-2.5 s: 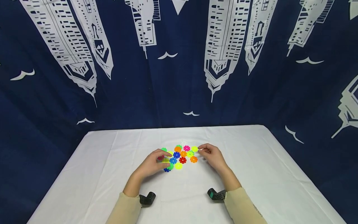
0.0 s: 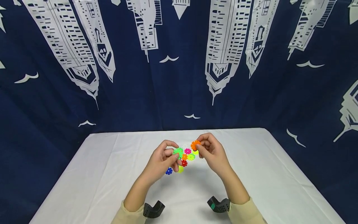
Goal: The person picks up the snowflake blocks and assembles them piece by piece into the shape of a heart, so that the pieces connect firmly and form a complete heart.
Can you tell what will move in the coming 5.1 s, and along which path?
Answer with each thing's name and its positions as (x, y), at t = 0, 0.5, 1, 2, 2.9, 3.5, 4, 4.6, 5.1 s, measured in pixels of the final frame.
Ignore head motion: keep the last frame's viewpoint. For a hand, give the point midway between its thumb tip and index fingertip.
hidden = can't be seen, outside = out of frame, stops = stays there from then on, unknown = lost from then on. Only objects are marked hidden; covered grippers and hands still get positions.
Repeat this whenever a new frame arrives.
green snowflake block: (178, 152) (181, 154) (180, 158) (181, 158) (171, 147) (174, 149) (175, 149) stops
orange snowflake block: (196, 146) (190, 150) (187, 153) (186, 154) (179, 153) (179, 154) (180, 155) (182, 156) (182, 158)
yellow snowflake block: (181, 169) (181, 169) (181, 169) (181, 169) (181, 169) (181, 169) (180, 169) (182, 163) (190, 146)
left hand: (183, 151) (186, 152) (184, 155) (186, 154) (177, 145) (178, 146) (179, 146) (180, 148) (182, 149)
right hand: (201, 143) (196, 150) (192, 154) (190, 155) (187, 150) (183, 168) (184, 170) (185, 165) (194, 147)

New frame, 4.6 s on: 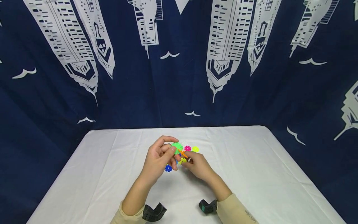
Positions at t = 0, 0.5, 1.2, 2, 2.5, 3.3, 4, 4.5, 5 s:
green snowflake block: (176, 148) (178, 149) (182, 152) (183, 155) (184, 154) (179, 149) (173, 153) (170, 152) (170, 150)
orange snowflake block: (183, 154) (183, 156) (186, 160) (185, 164) (186, 163) (186, 149) (181, 150) (178, 148) (178, 147)
yellow snowflake block: (182, 161) (191, 144) (189, 146) (187, 151) (187, 149) (176, 142) (169, 151) (166, 149) (165, 148)
left hand: (181, 146) (183, 146) (186, 150) (187, 153) (188, 151) (183, 148) (188, 151) (185, 148) (184, 147)
right hand: (185, 162) (194, 145) (193, 147) (192, 153) (192, 150) (193, 150) (190, 146) (197, 151) (194, 155)

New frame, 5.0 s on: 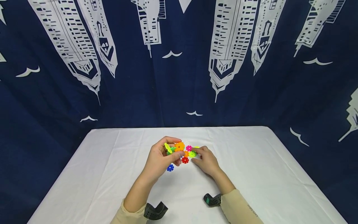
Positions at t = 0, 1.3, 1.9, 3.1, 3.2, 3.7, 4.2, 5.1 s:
green snowflake block: (172, 150) (176, 153) (178, 153) (179, 156) (179, 156) (181, 158) (182, 162) (177, 159)
orange snowflake block: (180, 147) (184, 151) (186, 151) (187, 154) (188, 154) (187, 154) (182, 153) (179, 148)
yellow snowflake block: (168, 148) (173, 150) (174, 151) (175, 153) (176, 154) (176, 157) (172, 159) (167, 155)
yellow snowflake block: (192, 154) (200, 145) (200, 142) (196, 149) (197, 149) (194, 149) (186, 147) (179, 143)
left hand: (186, 147) (191, 151) (193, 152) (194, 156) (194, 155) (194, 155) (190, 147) (185, 143)
right hand: (196, 155) (207, 143) (201, 142) (195, 149) (196, 148) (197, 148) (199, 143) (201, 147)

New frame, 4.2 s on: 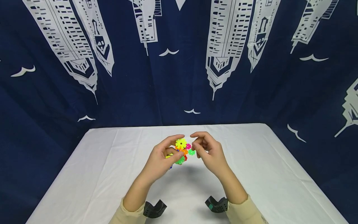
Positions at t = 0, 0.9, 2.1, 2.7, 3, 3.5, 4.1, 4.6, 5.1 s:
yellow snowflake block: (169, 157) (164, 153) hidden (168, 161) (167, 161) (170, 162) (174, 164) (168, 167) (171, 167)
yellow snowflake block: (181, 144) (175, 140) (176, 141) (174, 140) (174, 139) (177, 142) (178, 145) stops
yellow snowflake block: hidden (195, 147) (196, 137) (193, 135) (190, 138) (187, 140) (186, 141) (182, 146) (182, 145)
left hand: (187, 145) (182, 141) (183, 141) (181, 139) (180, 138) (183, 140) (181, 142) (180, 144) (182, 145)
right hand: (196, 141) (199, 145) (199, 137) (196, 136) (193, 138) (190, 141) (191, 141) (188, 146) (187, 147)

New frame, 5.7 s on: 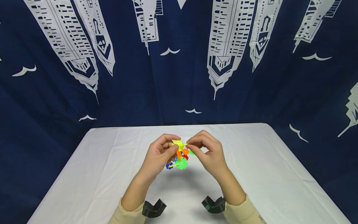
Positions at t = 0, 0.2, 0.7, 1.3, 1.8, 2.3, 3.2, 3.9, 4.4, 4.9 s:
green snowflake block: (182, 163) (181, 160) (180, 157) (172, 157) (171, 159) (172, 159) (179, 158) (179, 159) (177, 160) (180, 161)
yellow snowflake block: (177, 146) (174, 146) (171, 147) (167, 145) (167, 146) (167, 146) (171, 148) (171, 149) stops
red snowflake block: (186, 157) (186, 157) (186, 157) (186, 157) (185, 157) (185, 159) (189, 153) (194, 140) (189, 144) (186, 145)
left hand: (183, 143) (186, 144) (185, 144) (181, 142) (182, 143) (181, 145) (185, 144) (187, 145) (187, 148) (188, 148)
right hand: (191, 145) (190, 147) (191, 144) (189, 152) (188, 158) (187, 160) (188, 155) (196, 137) (193, 143) (191, 143)

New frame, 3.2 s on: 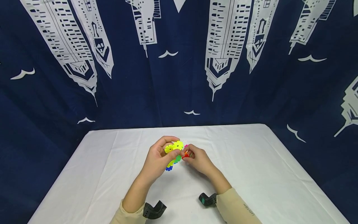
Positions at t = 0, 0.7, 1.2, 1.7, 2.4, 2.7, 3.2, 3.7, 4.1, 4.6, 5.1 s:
green snowflake block: (177, 159) (177, 160) (176, 161) (179, 162) (177, 161) (178, 159) (179, 160) (173, 164) (171, 167) stops
orange snowflake block: hidden hidden hidden hidden hidden hidden (175, 158) (168, 156) hidden hidden hidden
yellow snowflake block: (170, 164) (171, 165) (169, 165) (172, 166) (170, 166) (171, 163) (172, 162) (169, 165) (167, 167) (165, 170) (163, 169)
yellow snowflake block: (169, 149) (170, 151) (170, 152) (170, 153) (169, 152) (169, 151) (169, 148) (166, 150) (165, 151) (163, 151) (162, 151)
yellow snowflake block: (178, 146) (179, 147) (179, 148) (179, 149) (179, 149) (178, 147) (177, 146) (174, 148) (173, 149) (171, 148) (169, 148)
red snowflake block: (187, 154) (192, 140) (187, 144) (183, 145) (184, 144) (182, 143) (181, 143) (177, 145) (177, 146) (174, 145) (172, 144)
right hand: (187, 156) (194, 138) (192, 144) (190, 144) (190, 144) (193, 142) (191, 142) (188, 143) (186, 143) (176, 168) (174, 170)

